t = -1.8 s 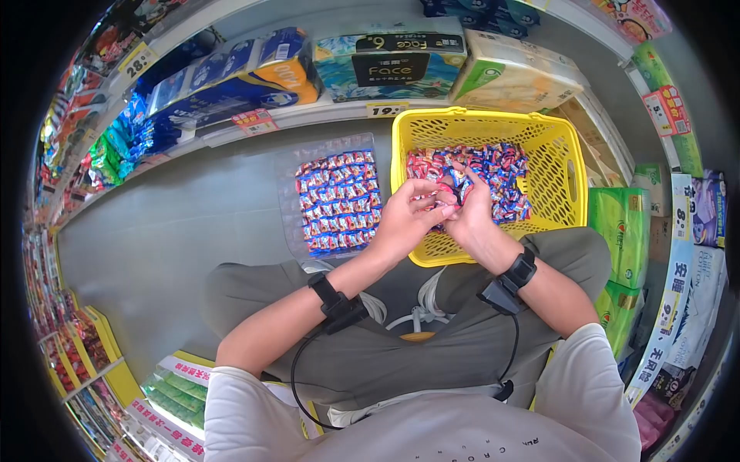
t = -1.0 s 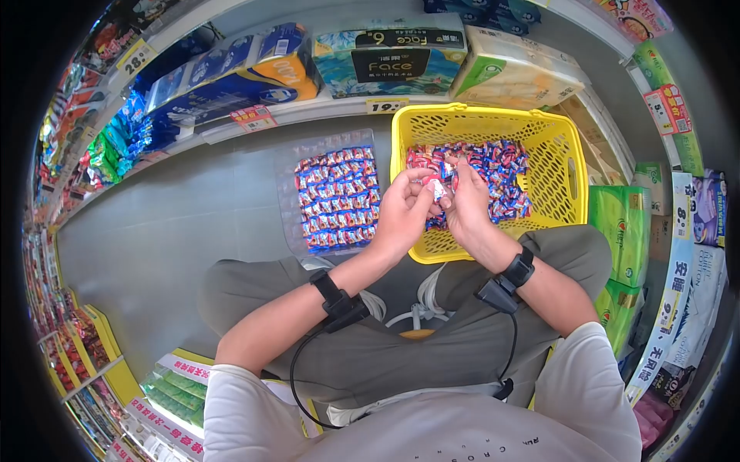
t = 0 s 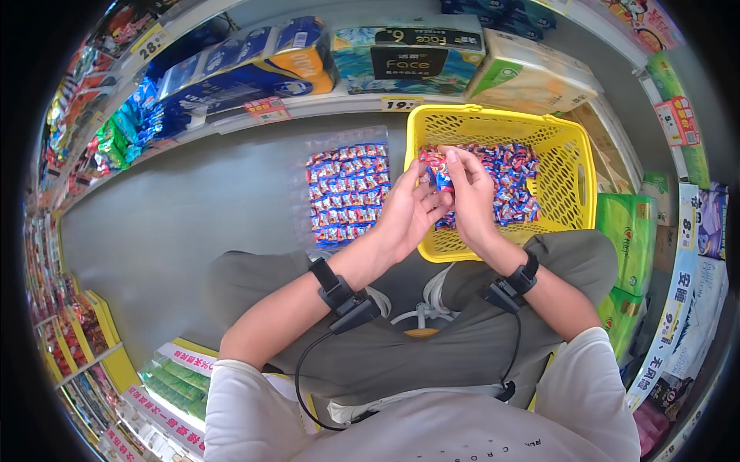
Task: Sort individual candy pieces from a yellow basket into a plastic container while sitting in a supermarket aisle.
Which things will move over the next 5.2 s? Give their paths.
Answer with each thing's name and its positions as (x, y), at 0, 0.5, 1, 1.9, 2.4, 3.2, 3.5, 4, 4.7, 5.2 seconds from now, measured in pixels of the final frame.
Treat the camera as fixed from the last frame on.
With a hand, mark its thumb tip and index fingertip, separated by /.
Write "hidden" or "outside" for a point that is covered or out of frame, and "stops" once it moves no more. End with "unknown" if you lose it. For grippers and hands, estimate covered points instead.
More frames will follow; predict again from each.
handful of wrapped candies: (442, 178) (400, 185) (424, 171) (437, 178) (438, 184) (433, 200) stops
blue wrapped candy: hidden hidden (398, 179) (412, 175) (380, 167) (363, 173) (360, 171) hidden hidden hidden
left hand: (417, 159)/(437, 164) (373, 158)/(400, 159) (388, 163)/(400, 156) (397, 167)/(411, 177) (378, 175)/(382, 179) (370, 169)/(372, 178) (366, 168)/(361, 168) (373, 180)/(371, 162) (414, 181)/(418, 184) (400, 174)/(404, 174)
right hand: (454, 153)/(444, 147) (396, 191)/(393, 158) (414, 166)/(411, 157) (424, 162)/(423, 166) (430, 165)/(432, 168) (424, 179)/(428, 181) (425, 178)/(429, 181) (424, 180)/(428, 182) (430, 184)/(414, 176) (434, 178)/(416, 172)

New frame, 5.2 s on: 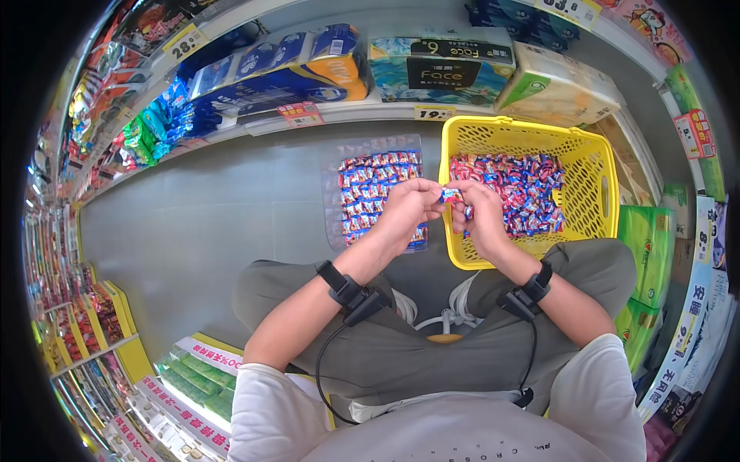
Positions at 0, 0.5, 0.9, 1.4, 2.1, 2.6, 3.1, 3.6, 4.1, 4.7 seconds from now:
blue wrapped candy: (450, 195) (442, 189) (454, 200) (433, 190) (380, 184) hidden hidden hidden hidden hidden
blue wrapped candy: hidden hidden hidden hidden hidden hidden hidden (450, 210) (457, 208) (393, 188)
left hand: (436, 184)/(440, 184) (443, 189)/(445, 192) (448, 195)/(448, 196) (430, 198)/(433, 200) (389, 179)/(393, 187) (393, 181)/(389, 184) (406, 175)/(407, 181) (440, 193)/(444, 194) (449, 202)/(452, 209) (390, 180)/(394, 185)
right hand: (468, 189)/(451, 182) (453, 188)/(457, 197) (461, 184)/(462, 192) (459, 187)/(458, 190) (455, 195)/(456, 200) (455, 196)/(458, 201) (459, 193)/(453, 188) (451, 191)/(453, 194) (458, 185)/(462, 191) (461, 193)/(461, 194)

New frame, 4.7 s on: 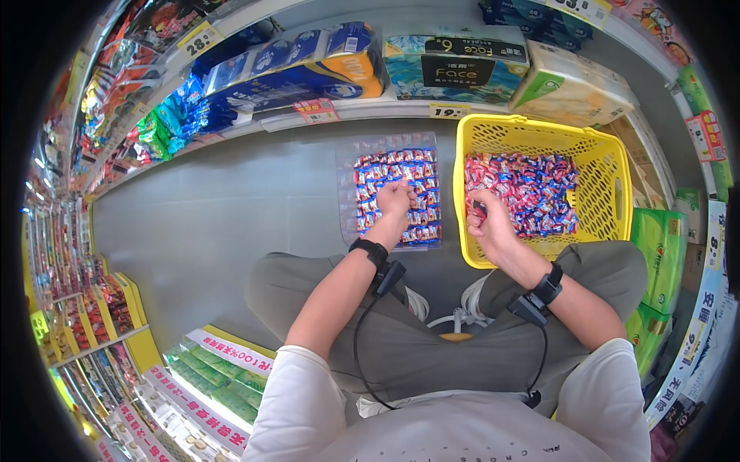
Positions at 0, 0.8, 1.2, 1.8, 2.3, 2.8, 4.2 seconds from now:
blue wrapped candy: (408, 185) (386, 186) hidden hidden hidden hidden hidden
blue wrapped candy: hidden hidden (461, 196) (458, 194) (462, 198) (464, 192) (395, 177)
left hand: (405, 177)/(409, 182) (398, 183)/(399, 191) (425, 178)/(429, 180) (451, 189)/(453, 186) (458, 191)/(464, 187) (456, 197)/(458, 199) (397, 175)/(398, 175)
right hand: (476, 192)/(475, 193) (473, 203)/(472, 195) (458, 201)/(464, 186) (465, 198)/(461, 187) (470, 190)/(466, 185) (473, 188)/(472, 184) (482, 198)/(482, 191)

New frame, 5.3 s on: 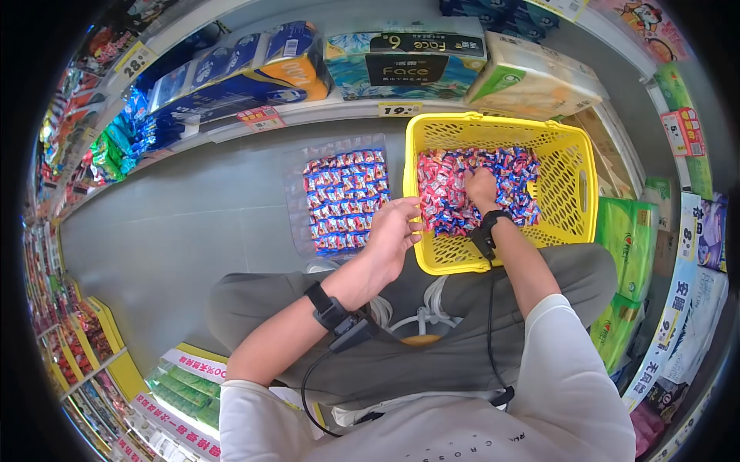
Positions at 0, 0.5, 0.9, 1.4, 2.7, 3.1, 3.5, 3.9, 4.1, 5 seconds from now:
blue wrapped candy: hidden (446, 213) (416, 205) (411, 212) (329, 208) (321, 203) (321, 203) hidden hidden hidden
blue wrapped candy: hidden (460, 189) (440, 198) (430, 200) (430, 202) (428, 203) (424, 205) (407, 208) (406, 211) (416, 210)
left hand: (418, 205)/(418, 199) (420, 206)/(421, 196) (413, 198)/(421, 197) (408, 204)/(412, 203) (335, 203)/(338, 202) (329, 196)/(331, 199) (330, 198)/(333, 200) (366, 185)/(371, 188) (394, 195)/(399, 205) (410, 219)/(409, 219)
right hand: (465, 169)/(476, 174) (455, 189)/(451, 194) (432, 195)/(423, 198) (423, 198)/(426, 207) (423, 200)/(424, 205) (420, 202)/(424, 208) (417, 204)/(418, 210) (408, 215)/(410, 204) (409, 216)/(413, 206) (423, 203)/(421, 208)

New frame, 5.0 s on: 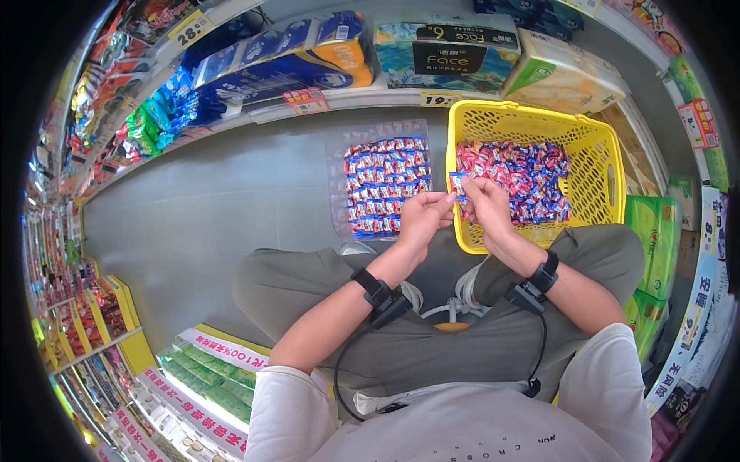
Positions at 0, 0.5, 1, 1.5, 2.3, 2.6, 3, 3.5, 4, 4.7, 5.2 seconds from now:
blue wrapped candy: (458, 186) (423, 174) (411, 176) hidden hidden hidden hidden hidden hidden hidden hidden
blue wrapped candy: hidden hidden hidden hidden hidden hidden hidden (460, 191) (447, 180) (404, 172) (406, 197)
left hand: (452, 193)/(450, 195) (416, 180)/(419, 181) (419, 173)/(419, 175) (420, 175)/(418, 179) (441, 175)/(442, 178) (448, 174)/(447, 180) (442, 164)/(444, 167) (455, 171)/(458, 172) (443, 178)/(443, 180) (403, 169)/(404, 171) (413, 190)/(414, 194)
right hand: (465, 178)/(463, 185) (470, 177)/(465, 180) (469, 179)/(467, 182) (468, 181)/(467, 185) (487, 170)/(488, 174) (492, 156)/(508, 153) (492, 158)/(493, 164) (468, 190)/(474, 192) (461, 168)/(460, 172) (465, 172)/(462, 172) (463, 177)/(462, 181)

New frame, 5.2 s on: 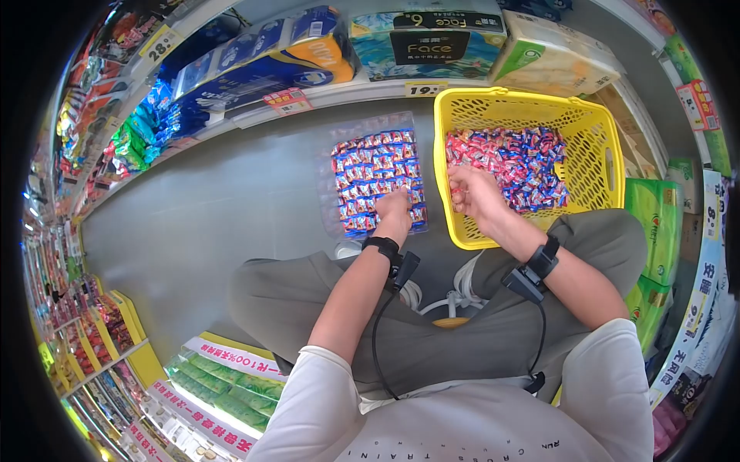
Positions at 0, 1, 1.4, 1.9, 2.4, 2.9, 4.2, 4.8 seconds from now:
small bunch of wrapped candies: hidden hidden hidden hidden hidden hidden (455, 183) (469, 174)
left hand: (403, 185)/(405, 188) (410, 194)/(412, 190) (420, 184)/(424, 177) (440, 190)/(453, 186) (448, 196)/(450, 188) (451, 197)/(456, 186) (427, 169)/(436, 170) (415, 168)/(425, 169)
right hand: (452, 170)/(452, 174) (454, 173)/(454, 178) (471, 154)/(473, 155) (480, 146)/(475, 125) (484, 149)/(486, 132) (489, 140)/(502, 134) (451, 166)/(445, 170) (444, 162)/(447, 173)

